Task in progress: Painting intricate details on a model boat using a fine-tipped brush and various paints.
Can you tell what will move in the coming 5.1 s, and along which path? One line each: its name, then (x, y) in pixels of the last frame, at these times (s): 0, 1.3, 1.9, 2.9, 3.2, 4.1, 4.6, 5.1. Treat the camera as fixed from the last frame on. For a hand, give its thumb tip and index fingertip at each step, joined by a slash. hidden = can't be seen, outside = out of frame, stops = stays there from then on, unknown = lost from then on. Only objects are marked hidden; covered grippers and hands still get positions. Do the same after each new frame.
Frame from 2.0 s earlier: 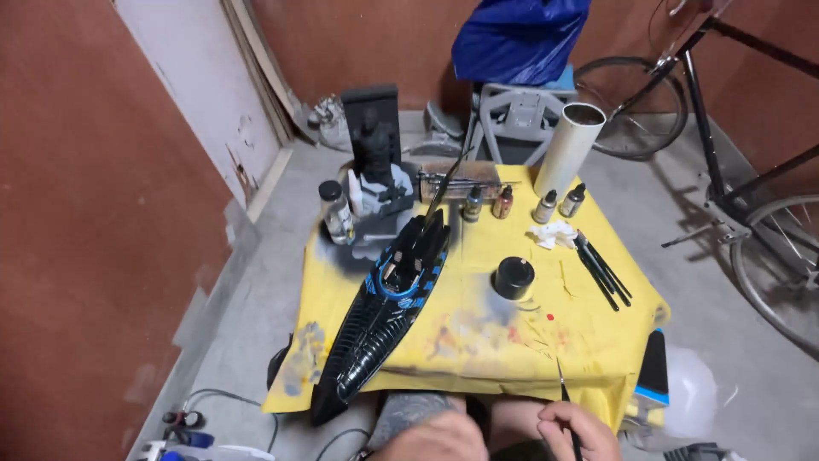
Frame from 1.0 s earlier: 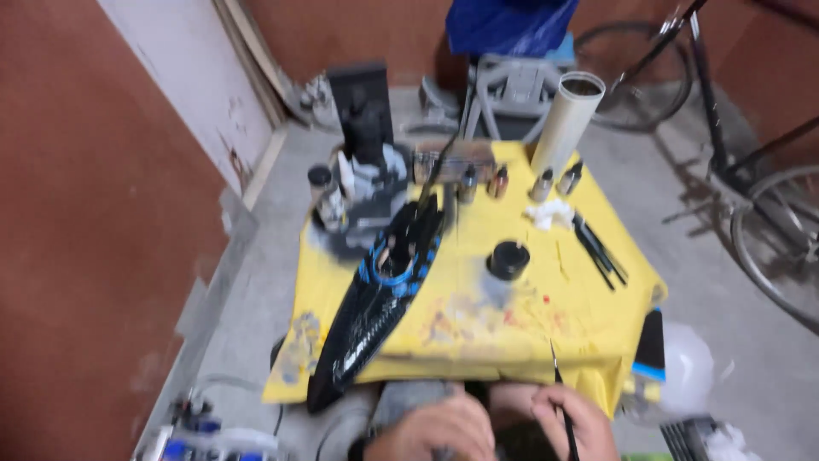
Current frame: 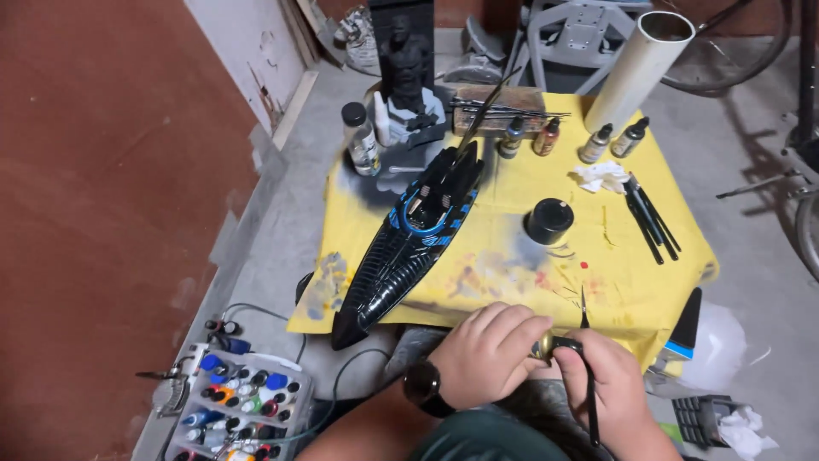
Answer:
fine-tipped black paintbrush: (589, 371) (619, 323) (622, 277) (621, 276) (620, 276) (625, 267) (616, 322) (630, 338)
gold paint dropper bottle: (537, 346) (539, 321) (537, 209) (539, 207) (539, 208) (538, 241) (560, 315) (561, 322)
black cap of gold paint bottle: (566, 346) (601, 308) (629, 248) (628, 246) (629, 247) (608, 251) (594, 311) (594, 321)
left hand: (538, 358)/(547, 323) (539, 329)/(544, 314) (532, 220)/(536, 196) (528, 215)/(540, 197) (528, 216)/(537, 197) (541, 253)/(544, 228) (557, 314)/(567, 316) (560, 326)/(573, 317)
right hand: (562, 353)/(560, 353) (593, 316)/(585, 295) (616, 251)/(622, 237) (617, 251)/(622, 237) (617, 251)/(622, 237) (594, 258)/(603, 242) (587, 317)/(585, 312) (593, 328)/(594, 320)

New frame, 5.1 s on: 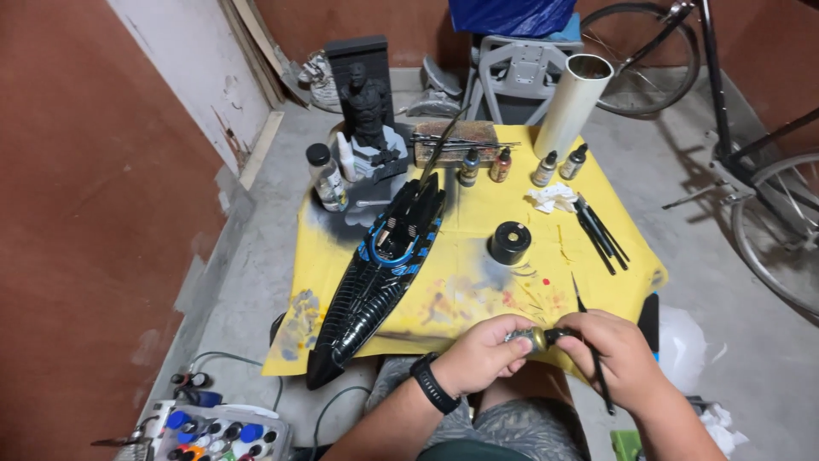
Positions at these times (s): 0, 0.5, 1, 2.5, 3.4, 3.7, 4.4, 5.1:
fine-tipped black paintbrush: (592, 348) (587, 345) (624, 266) (569, 342) (559, 378) (567, 385) (568, 397) (561, 379)
gold paint dropper bottle: (529, 339) (527, 334) (579, 246) (518, 188) stops
red paint dropper bottle: (500, 166) (500, 166) (500, 166) (517, 334) (513, 382) (515, 418) (513, 387) (517, 378)
black cap of gold paint bottle: (557, 336) (560, 330) (615, 248) (524, 175) stops
black cap of red paint bottle: (504, 154) (504, 154) (504, 154) (533, 329) (529, 374) (540, 404) (530, 384) (536, 371)
left hand: (529, 343)/(541, 334) (533, 345)/(531, 321) (548, 227)/(536, 203) (519, 340)/(521, 310) (518, 383)/(530, 370) (515, 404)/(546, 417) (526, 398)/(533, 376) (527, 391)/(521, 355)
right hand: (559, 343)/(559, 335) (559, 343)/(555, 314) (603, 255)/(605, 242) (539, 331)/(562, 345) (531, 367)/(539, 377) (555, 413)/(541, 400) (533, 377)/(549, 388) (534, 373)/(545, 383)

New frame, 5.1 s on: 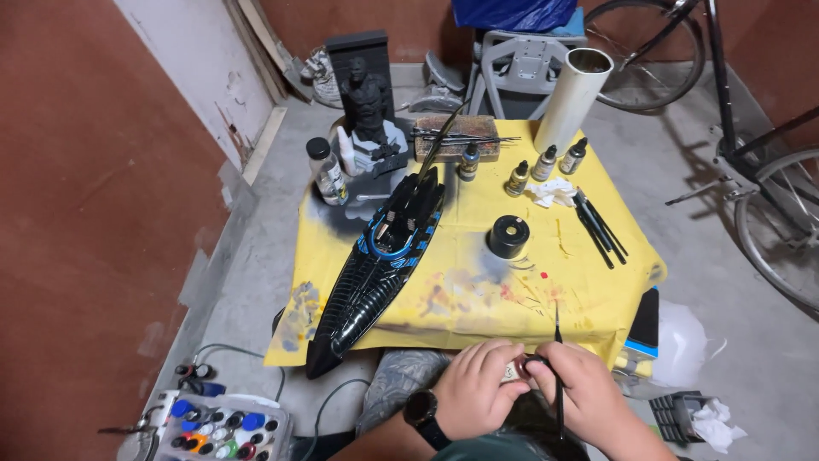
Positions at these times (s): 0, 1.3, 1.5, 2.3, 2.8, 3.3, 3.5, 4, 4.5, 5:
fine-tipped black paintbrush: (558, 371) (627, 352) (615, 371) (555, 360) (559, 350) (565, 349) (561, 339) (560, 333) (602, 271) (597, 269)
red paint dropper bottle: (514, 370) (500, 419) (510, 429) (504, 356) (504, 347) (507, 341) (503, 343) (502, 328) (485, 245) (497, 229)
black cap of red paint bottle: (534, 364) (485, 418) (490, 425) (529, 356) (535, 349) (539, 340) (537, 339) (534, 325) (583, 259) (582, 256)
left hand: (523, 383)/(518, 348) (519, 412)/(530, 402) (503, 424)/(519, 398) (509, 357)/(521, 346) (515, 357)/(517, 342) (517, 354)/(518, 333) (510, 349)/(515, 334) (508, 336)/(511, 319) (489, 254)/(489, 233) (491, 234)/(497, 217)
right hand: (531, 365)/(542, 375) (603, 340)/(599, 352) (588, 336)/(584, 345) (527, 358)/(527, 353) (531, 360)/(538, 353) (535, 349)/(540, 342) (537, 356)/(530, 337) (528, 330)/(532, 331) (579, 267)/(588, 252) (576, 260)/(588, 248)

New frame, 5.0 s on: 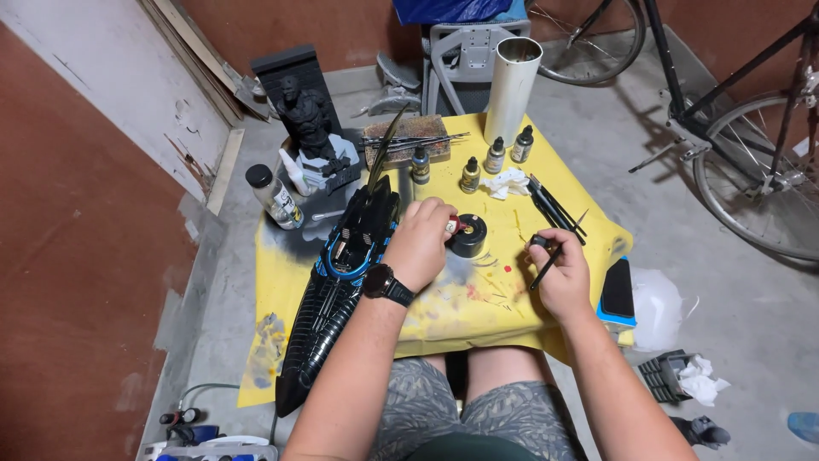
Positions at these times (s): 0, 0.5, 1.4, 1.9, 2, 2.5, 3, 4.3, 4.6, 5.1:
fine-tipped black paintbrush: (557, 252) (556, 253) (556, 253) (530, 244) (523, 241) (536, 288) (545, 301) (536, 338) (540, 350) (600, 278)
red paint dropper bottle: (453, 227) (456, 225) (455, 226) (449, 229) (451, 234) (482, 307) (493, 315) (479, 333) (498, 354) (443, 226)
black cap of red paint bottle: (540, 241) (540, 241) (538, 241) (509, 231) (502, 228) (508, 291) (517, 301) (507, 329) (516, 350) (458, 209)
left hand: (448, 232)/(452, 215) (449, 228)/(454, 214) (449, 230)/(454, 213) (452, 237)/(451, 217) (457, 243)/(457, 221) (482, 295)/(493, 299) (491, 310)/(500, 304) (484, 346)/(487, 321) (500, 361)/(497, 330) (455, 232)/(441, 205)
right hand: (536, 246)/(545, 233) (535, 246)/(544, 233) (535, 247)/(544, 234) (507, 239)/(515, 223) (497, 236)/(504, 219) (510, 292)/(505, 286) (518, 305)/(518, 301) (503, 333)/(507, 338) (508, 340)/(521, 348) (597, 265)/(582, 258)

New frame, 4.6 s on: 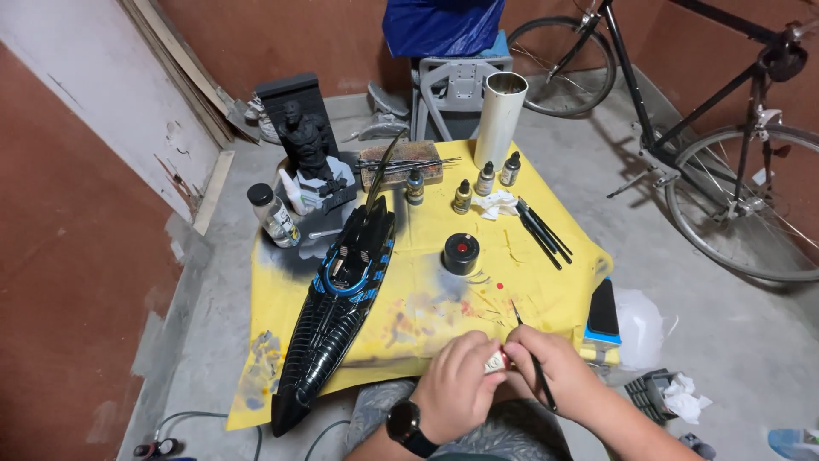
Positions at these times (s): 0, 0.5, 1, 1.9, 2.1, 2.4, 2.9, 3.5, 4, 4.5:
fine-tipped black paintbrush: (535, 359) (588, 290) (556, 238) (529, 214) (520, 216) (514, 218) (512, 221) (516, 219) (513, 220) (510, 222)
red paint dropper bottle: (495, 362) (441, 240) (442, 191) (439, 203) stops
black cap of red paint bottle: (512, 359) (455, 224) (443, 180) (442, 191) stops
left hand: (498, 369)/(494, 339) (452, 246)/(438, 220) (452, 201)/(441, 180) (478, 266)/(444, 219) stops
right hand: (505, 349)/(517, 358) (585, 278)/(571, 271) (533, 229)/(534, 219) (510, 213)/(502, 222) (503, 217)/(495, 226) (498, 220)/(491, 228) stops

